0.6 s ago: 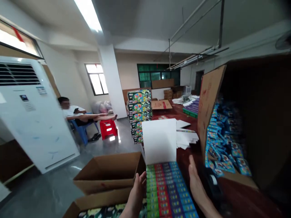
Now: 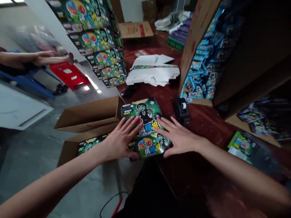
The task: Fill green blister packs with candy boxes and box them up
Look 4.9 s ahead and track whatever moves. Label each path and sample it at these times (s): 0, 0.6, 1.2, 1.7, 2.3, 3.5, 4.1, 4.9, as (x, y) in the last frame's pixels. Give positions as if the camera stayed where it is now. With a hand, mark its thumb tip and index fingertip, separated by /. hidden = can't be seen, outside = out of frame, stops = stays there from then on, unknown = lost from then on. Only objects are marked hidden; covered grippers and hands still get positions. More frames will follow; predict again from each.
green printed candy display box: (145, 126) (144, 116) (146, 111) (148, 109) (148, 109) (148, 107) (148, 109) (139, 101)
left hand: (138, 150)/(141, 122) (145, 141)/(146, 123) (150, 129)/(152, 115) (153, 126)/(154, 113) (160, 125)/(160, 110) (160, 126)/(161, 110) (162, 126)/(159, 114) (151, 108)/(146, 104)
right hand: (164, 148)/(154, 127) (166, 130)/(156, 125) (173, 118)/(161, 115) (174, 115)/(164, 114) (185, 113)/(181, 103) (188, 121)/(187, 125) (161, 126)/(165, 122) (160, 127)/(160, 125)

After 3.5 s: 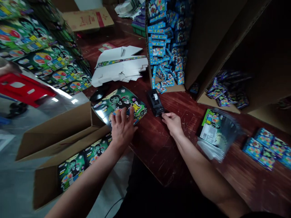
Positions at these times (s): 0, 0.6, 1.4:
green printed candy display box: (121, 108) (122, 109) (108, 102)
left hand: (137, 125)/(133, 108) (138, 124)/(132, 112) (123, 108)/(117, 104)
right hand: (163, 113)/(163, 116) (139, 123)/(143, 118) (139, 125)/(138, 123)

